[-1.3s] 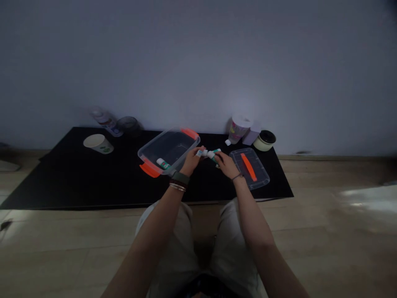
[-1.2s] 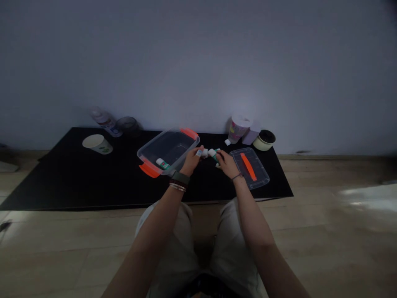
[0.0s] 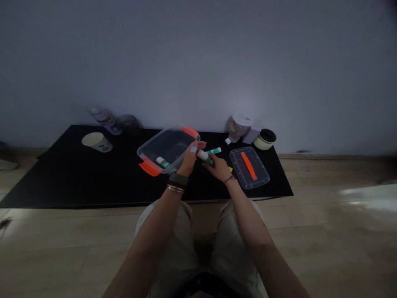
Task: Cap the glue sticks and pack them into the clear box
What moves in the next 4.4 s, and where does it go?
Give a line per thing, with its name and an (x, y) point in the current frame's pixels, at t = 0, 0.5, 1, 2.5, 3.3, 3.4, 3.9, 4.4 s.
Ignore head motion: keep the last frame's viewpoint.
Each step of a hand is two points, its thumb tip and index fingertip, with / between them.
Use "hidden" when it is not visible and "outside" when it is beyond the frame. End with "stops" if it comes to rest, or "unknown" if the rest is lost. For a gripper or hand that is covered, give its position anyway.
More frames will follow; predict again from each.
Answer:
green and white glue stick: (207, 160) (207, 165) (208, 163) (210, 160) (172, 147) (173, 150) (171, 157) (167, 159)
white glue stick cap: (202, 155) (204, 156) (205, 158) (208, 156) (167, 138) (168, 141) hidden hidden
left hand: (198, 141)/(204, 144) (208, 142)/(214, 149) (207, 144)/(211, 144) (214, 155)/(214, 150) (169, 133)/(166, 134) (172, 139)/(168, 140) (173, 153)/(169, 151) (179, 145)/(177, 142)
right hand: (202, 164)/(206, 159) (204, 167)/(207, 165) (203, 165)/(207, 164) (199, 164)/(208, 168) (220, 143)/(210, 150) stops

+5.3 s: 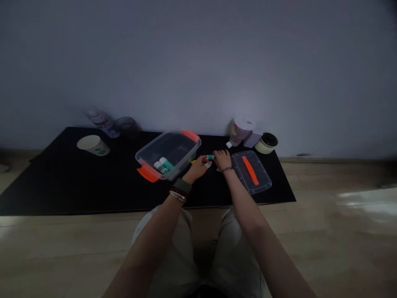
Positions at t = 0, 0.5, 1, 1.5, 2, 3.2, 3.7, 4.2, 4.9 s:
green and white glue stick: (211, 157) (203, 154) (205, 158) (203, 156) (205, 156) (211, 157) (206, 165) (206, 167) (211, 162)
white glue stick cap: (229, 145) (229, 145) (226, 145) (222, 145) (218, 145) (214, 144) (200, 164) (203, 161) (208, 157)
left hand: (212, 163)/(210, 158) (209, 151)/(209, 154) (213, 155)/(210, 157) (211, 154)/(208, 155) (213, 154)/(209, 155) (209, 152)/(213, 155) (195, 146)/(204, 146) (207, 150)/(215, 154) (205, 146)/(210, 145)
right hand: (215, 158)/(213, 155) (207, 155)/(206, 156) (225, 152)/(226, 142) (224, 148)/(225, 143) (218, 138)/(217, 139) (210, 153)/(211, 151) (203, 169)/(203, 165) (205, 170)/(206, 167) (204, 163)/(208, 162)

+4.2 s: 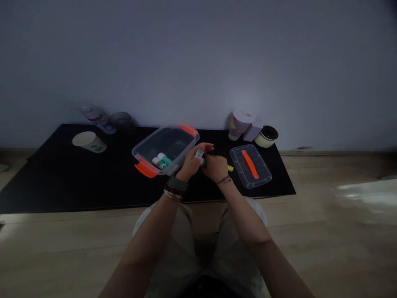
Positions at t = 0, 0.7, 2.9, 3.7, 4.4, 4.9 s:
green and white glue stick: (205, 161) (209, 156) (173, 149) (173, 157) stops
yellow glue stick: (230, 168) (230, 168) (230, 168) (230, 168) (224, 166) (220, 157)
white glue stick cap: (201, 156) (206, 151) (169, 138) (167, 146) (165, 152) (165, 152)
yellow glue stick cap: (193, 157) (193, 157) (193, 157) (193, 157) (199, 159) (204, 160)
left hand: (205, 144)/(213, 148) (202, 140)/(208, 139) (173, 139)/(170, 137) (176, 149)/(176, 145) (196, 159)/(199, 155) (209, 161)/(206, 151)
right hand: (204, 165)/(205, 161) (203, 158)/(207, 157) (231, 136)/(227, 142) (232, 136)/(228, 142) (219, 163)/(222, 158) (215, 157)/(217, 156)

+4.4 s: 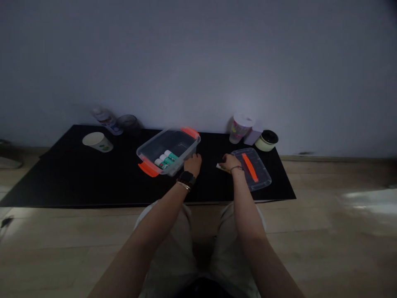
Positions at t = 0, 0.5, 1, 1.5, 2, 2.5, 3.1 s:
yellow glue stick: (223, 167) (219, 158) (215, 159) (212, 159) (209, 162) (207, 161) (212, 156)
yellow glue stick cap: (200, 160) (205, 162) (207, 158) (207, 159) (204, 161) (206, 158) (209, 153)
left hand: (196, 161)/(199, 156) (210, 162)/(207, 153) (210, 158)/(207, 151) (209, 153)/(206, 151) (206, 144)/(213, 150) (205, 145)/(214, 148) (206, 144)/(210, 141)
right hand: (219, 164)/(222, 160) (215, 159)/(217, 158) (213, 164)/(213, 158) (210, 164)/(209, 158) (205, 167)/(207, 160) (209, 162)/(209, 163) (208, 159)/(212, 159)

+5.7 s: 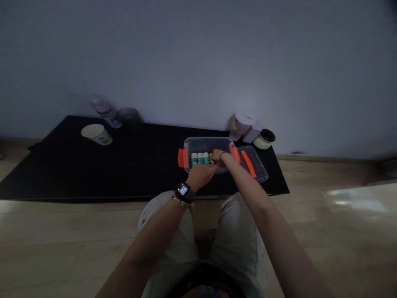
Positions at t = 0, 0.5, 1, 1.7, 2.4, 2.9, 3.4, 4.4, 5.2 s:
clear lid with orange handle: (250, 164) (250, 166) (250, 164) (248, 147) (214, 152) stops
left hand: (211, 171)/(217, 168) (211, 171)/(218, 168) (210, 171)/(218, 167) (220, 173)/(219, 168) unknown

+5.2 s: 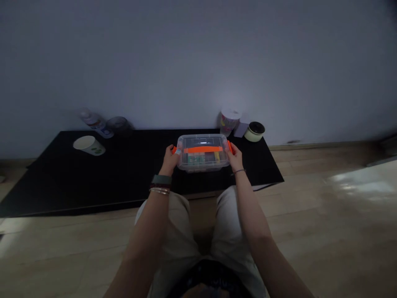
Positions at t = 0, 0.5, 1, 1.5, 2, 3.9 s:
left hand: (180, 149)/(173, 145) (179, 149)/(174, 145) (181, 150)/(177, 144) (185, 152)/(176, 144) (184, 152)/(177, 142) (184, 208)/(193, 201)
right hand: (225, 146)/(228, 142) (225, 148)/(226, 142) (224, 148)/(227, 142) (224, 148)/(227, 142) (225, 148)/(226, 142) (218, 193)/(218, 193)

